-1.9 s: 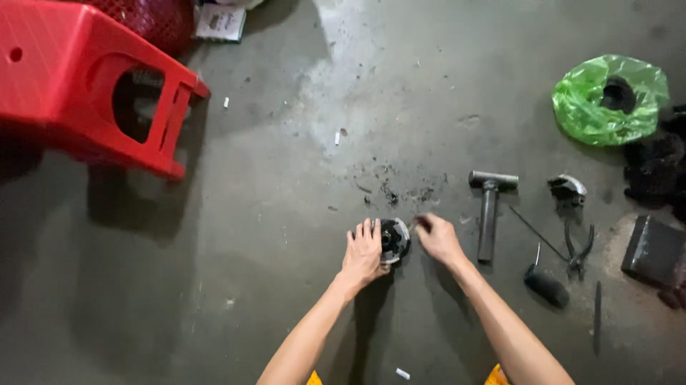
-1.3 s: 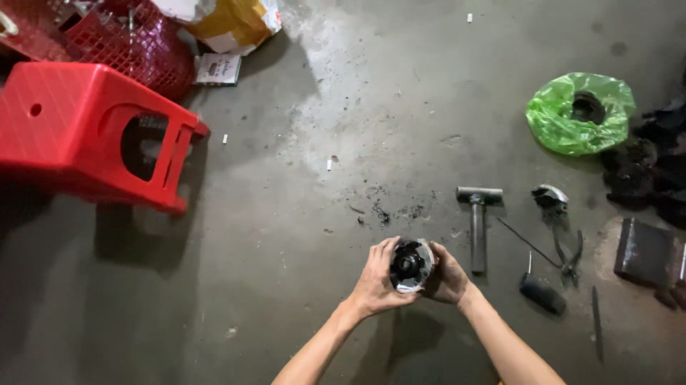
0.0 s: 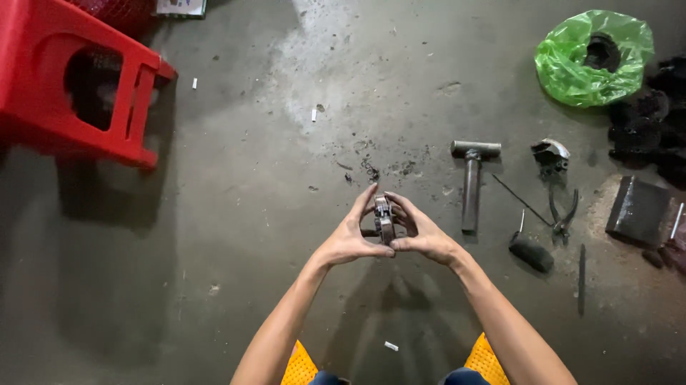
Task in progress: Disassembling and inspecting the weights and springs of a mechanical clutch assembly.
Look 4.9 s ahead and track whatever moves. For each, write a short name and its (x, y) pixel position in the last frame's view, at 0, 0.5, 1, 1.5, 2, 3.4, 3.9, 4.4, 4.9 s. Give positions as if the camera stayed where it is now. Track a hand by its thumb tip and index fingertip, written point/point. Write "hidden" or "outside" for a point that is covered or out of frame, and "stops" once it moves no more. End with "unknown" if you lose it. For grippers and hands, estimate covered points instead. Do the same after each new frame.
round metal clutch assembly: (384, 221) (385, 230) (385, 224) (379, 218) (373, 213) (372, 207) (375, 200) stops
left hand: (390, 253)/(371, 183) (396, 268)/(384, 193) (394, 263)/(364, 178) (391, 248)/(373, 191) (369, 239)/(384, 197) (376, 225)/(356, 189) (379, 225)/(358, 188) (379, 225)/(359, 188) (383, 229)/(359, 190)
right hand: (392, 246)/(386, 194) (403, 261)/(389, 193) (394, 253)/(384, 195) (397, 244)/(385, 196) (400, 168)/(401, 161) (370, 188)/(373, 182) (381, 156)/(380, 151) (385, 159)/(388, 154) (395, 212)/(398, 205)

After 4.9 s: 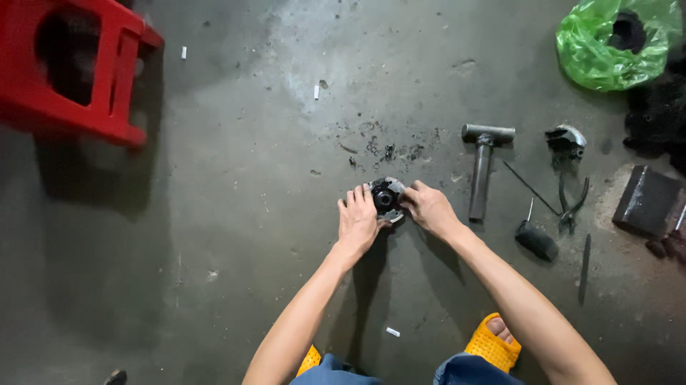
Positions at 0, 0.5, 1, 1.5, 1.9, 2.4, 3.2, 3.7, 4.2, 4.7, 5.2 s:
round metal clutch assembly: (386, 200) (384, 217) (383, 213) (380, 205) (395, 203) stops
dark metal pliers: (569, 211) (569, 211) (569, 211) (569, 211) (569, 211) (569, 211) (569, 211) (584, 218) (481, 196) (396, 192) (399, 193)
left hand: (389, 225)/(364, 184) (386, 238)/(362, 198) (383, 241)/(361, 198) (381, 234)/(360, 192) (354, 210)/(347, 187) (349, 187)/(349, 171) (363, 167)/(370, 162) (367, 147)/(362, 148) (373, 169)/(375, 160) (382, 183)/(379, 181) (388, 189)/(385, 185)
right hand: (402, 207)/(405, 200) (406, 223)/(408, 217) (421, 164)/(428, 161) (378, 169)/(375, 165) (388, 201)/(388, 195) (383, 222)/(380, 215) (560, 204)/(584, 202) (583, 230)/(600, 238) (472, 205)/(462, 204) (395, 199)/(395, 210) (401, 197)/(406, 213)

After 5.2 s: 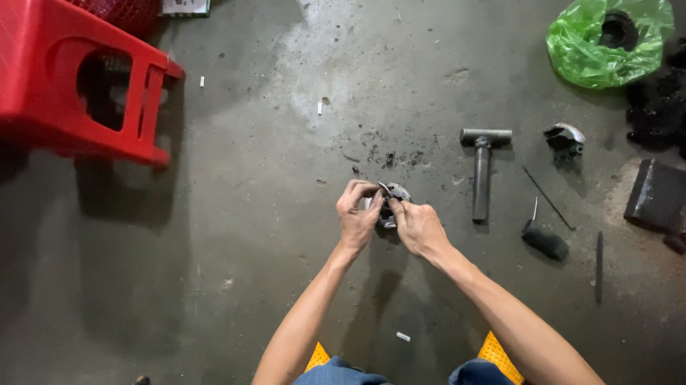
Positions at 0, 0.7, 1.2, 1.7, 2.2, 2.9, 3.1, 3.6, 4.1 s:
dark metal pliers: (392, 198) (412, 186) (424, 204) (426, 205) (429, 200) (414, 208) (414, 209) stops
left hand: (380, 194)/(376, 189) (386, 196)/(391, 196) (381, 202)/(380, 201) (385, 185)/(383, 186) (389, 192)/(390, 188) (393, 203)/(393, 192) stops
right hand: (393, 202)/(401, 217) (402, 200)/(398, 204) (415, 214)/(413, 223) (420, 213)/(425, 216) (426, 201)/(425, 209) (410, 196)/(411, 210) (411, 196)/(411, 209) (415, 198)/(417, 211) (415, 200)/(416, 213)

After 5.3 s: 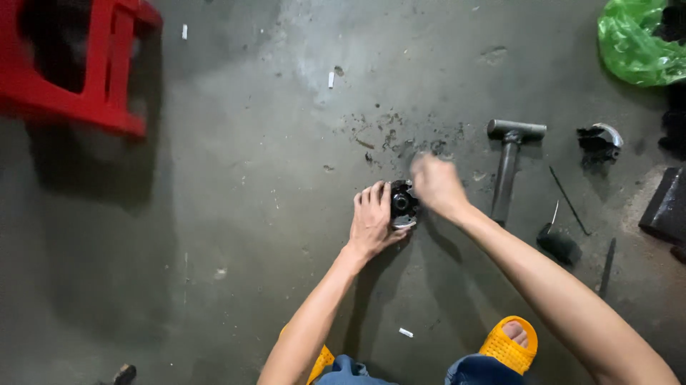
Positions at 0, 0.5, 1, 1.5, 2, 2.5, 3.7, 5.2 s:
round metal clutch assembly: (399, 205) (412, 209) (412, 209) (412, 209) (412, 209) (412, 209) (412, 209) (419, 199)
dark metal pliers: hidden (476, 146) (443, 165) (408, 175) (411, 180) (412, 182) (414, 191) (442, 191)
left hand: (404, 233)/(386, 183) (373, 175)/(378, 156) (378, 152)/(380, 144) (385, 160)/(387, 154) (401, 175)/(399, 168) (405, 177)/(399, 172) (377, 203)/(381, 204) (406, 182)/(406, 172)
right hand: (422, 154)/(420, 163) (463, 150)/(467, 141) (436, 175)/(431, 175) (411, 182)/(406, 192) (412, 188)/(419, 198) (414, 188)/(420, 197) (412, 202)/(405, 209) (443, 187)/(437, 193)

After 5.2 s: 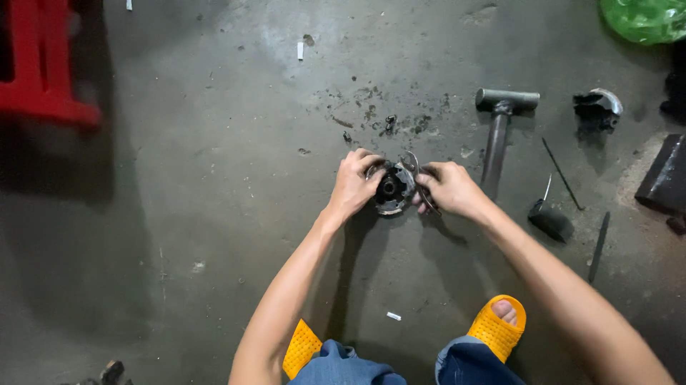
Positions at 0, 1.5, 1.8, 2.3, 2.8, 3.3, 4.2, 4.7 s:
round metal clutch assembly: (390, 189) (368, 189) (371, 190) (370, 190) (383, 196) stops
dark metal pliers: (419, 179) (410, 181) (410, 179) (383, 161) (455, 144) (410, 156) (386, 164) (384, 161)
left hand: (381, 170)/(381, 160) (381, 177)/(381, 164) (381, 176)/(382, 163) (382, 214)/(362, 165) (349, 143)/(354, 135) (366, 134)/(360, 133) (375, 159)/(372, 151) (376, 155)/(372, 150)
right hand: (419, 174)/(415, 180) (404, 173)/(406, 186) (407, 174)/(411, 185) (388, 149)/(396, 154) (431, 147)/(431, 140) (403, 164)/(401, 171) (387, 172)/(392, 176) (387, 170)/(398, 176)

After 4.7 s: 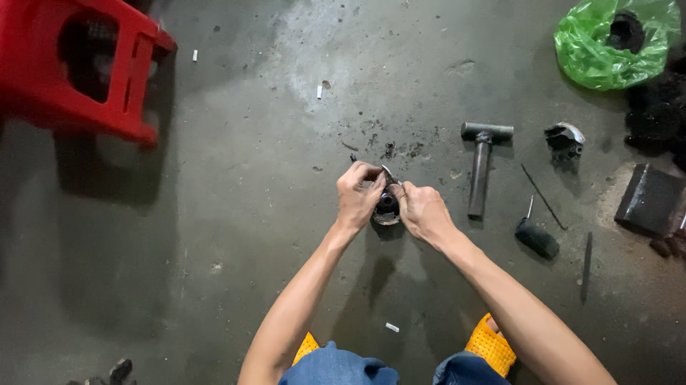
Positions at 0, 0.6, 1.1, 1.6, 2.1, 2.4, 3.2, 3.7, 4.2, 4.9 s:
round metal clutch assembly: (386, 203) (386, 203) (386, 203) (386, 203) (386, 203) (384, 197) (384, 188) (376, 181) stops
dark metal pliers: (392, 182) (403, 188) (416, 185) (399, 188) (402, 191) (430, 199) (419, 206) (415, 200) stops
left hand: (384, 174)/(380, 170) (383, 179)/(382, 175) (368, 202)/(365, 200) (372, 198)/(377, 199) (386, 200)/(390, 200) (384, 172)/(383, 170) (391, 190)/(392, 180) stops
right hand: (394, 189)/(404, 197) (401, 193)/(404, 202) (414, 192)/(414, 203) (395, 197)/(392, 205) (399, 200)/(397, 209) (427, 205)/(424, 217) (418, 195)/(415, 209) (412, 186)/(411, 203) stops

